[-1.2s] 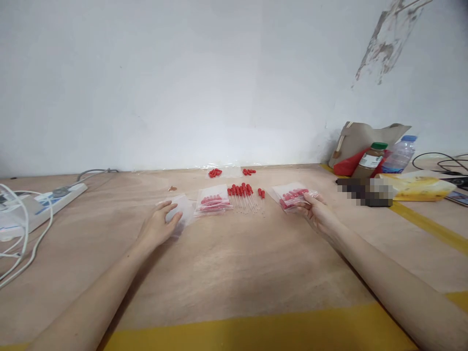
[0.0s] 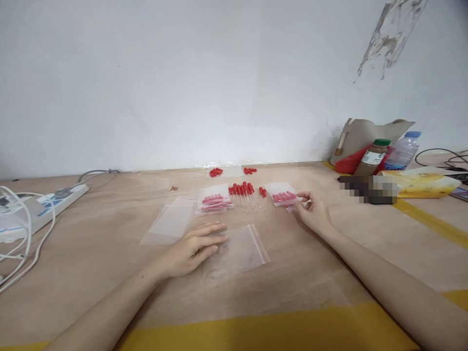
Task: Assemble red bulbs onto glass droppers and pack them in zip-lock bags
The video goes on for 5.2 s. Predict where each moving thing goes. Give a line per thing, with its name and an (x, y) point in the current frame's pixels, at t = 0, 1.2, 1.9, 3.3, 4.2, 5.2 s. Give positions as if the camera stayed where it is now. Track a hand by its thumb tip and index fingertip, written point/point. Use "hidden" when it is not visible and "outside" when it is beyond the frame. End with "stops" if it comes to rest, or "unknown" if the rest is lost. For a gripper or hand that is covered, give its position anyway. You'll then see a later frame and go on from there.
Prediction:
clear zip-lock bag: (238, 251) (248, 242) (251, 241) (250, 236) (249, 238) (253, 237)
glass dropper with red bulb: (265, 199) (290, 211) (273, 223) (255, 236) (256, 244) (256, 244)
glass dropper with red bulb: (262, 196) (262, 196) (262, 196) (262, 196) hidden (269, 227)
left hand: (216, 251)/(231, 243) (233, 259)/(245, 244) (234, 259)/(244, 238) (232, 251)/(240, 235) (232, 255)/(241, 241) (232, 255)/(242, 234)
right hand: (296, 202)/(297, 196) (286, 199)/(295, 189) (282, 211)/(287, 211) (271, 237)/(265, 235) (261, 193)/(262, 186) (278, 229)/(279, 223)

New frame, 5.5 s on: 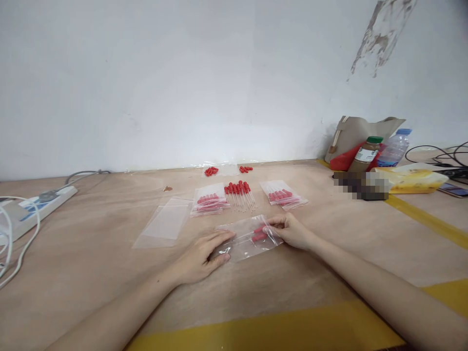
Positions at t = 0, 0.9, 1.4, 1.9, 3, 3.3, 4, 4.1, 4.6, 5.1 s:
glass dropper with red bulb: (250, 194) (258, 188) (262, 185) (288, 213) (254, 236) (247, 231) stops
glass dropper with red bulb: hidden hidden hidden hidden (250, 195) (250, 195) (262, 186) (263, 185) (288, 210) (273, 219)

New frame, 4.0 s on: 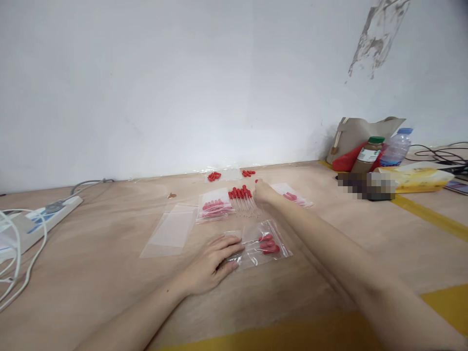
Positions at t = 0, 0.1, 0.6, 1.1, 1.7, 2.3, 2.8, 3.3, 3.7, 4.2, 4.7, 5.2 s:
glass dropper with red bulb: (267, 190) (268, 189) (295, 214) (280, 223) (256, 241) (256, 241) (256, 241) (256, 241) hidden hidden hidden hidden
glass dropper with red bulb: hidden hidden hidden (253, 200) (253, 200) (251, 199) (278, 192) (292, 213) (289, 218) (271, 229) (257, 235) (256, 238)
left hand: (237, 264)/(248, 249) (237, 264)/(248, 248) (237, 263)/(248, 245) (236, 262)/(246, 243) (237, 263)/(246, 246) (237, 264)/(246, 246) (236, 264)/(245, 239) (237, 264)/(246, 241) (237, 263)/(246, 239) (237, 263)/(245, 238) (238, 263)/(245, 238) (238, 265)/(248, 241)

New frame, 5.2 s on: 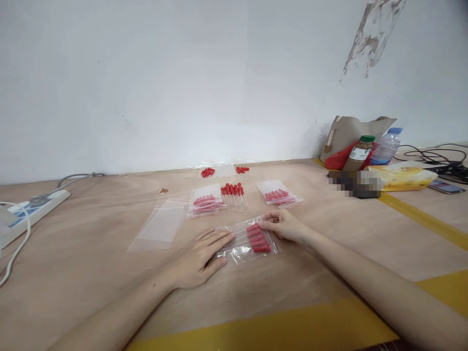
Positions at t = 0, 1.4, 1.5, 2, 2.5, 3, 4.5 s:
clear zip-lock bag: (247, 240) (264, 196) (263, 195) (259, 193) stops
clear zip-lock bag: (162, 222) (159, 202) (170, 192) (236, 251) (236, 248) (237, 246) (238, 240)
glass dropper with red bulb: hidden hidden hidden (243, 196) (243, 193) (264, 183) (256, 234)
left hand: (225, 259)/(236, 236) (155, 212)/(156, 219) (164, 209)/(165, 203) (215, 265)/(225, 239) (220, 266)/(230, 254) (222, 265)/(232, 249) (224, 262)/(232, 236)
right hand: (259, 223)/(260, 225) (279, 194)/(283, 188) (278, 195)/(281, 190) (258, 203)/(255, 202) (239, 185)/(240, 188) (264, 172)/(266, 171) (264, 236)/(264, 229)

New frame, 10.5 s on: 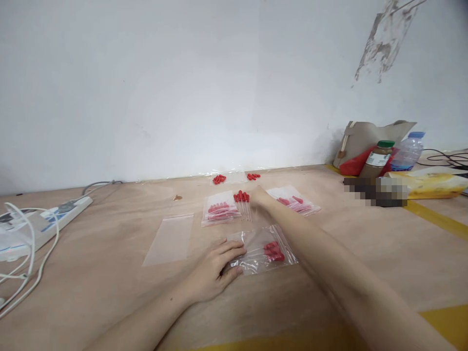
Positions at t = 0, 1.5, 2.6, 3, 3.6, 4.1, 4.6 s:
glass dropper with red bulb: hidden (250, 204) (252, 205) (296, 207) (301, 218) (303, 217) (288, 223)
left hand: (241, 268)/(251, 251) (241, 267)/(247, 241) (242, 269)/(250, 246) stops

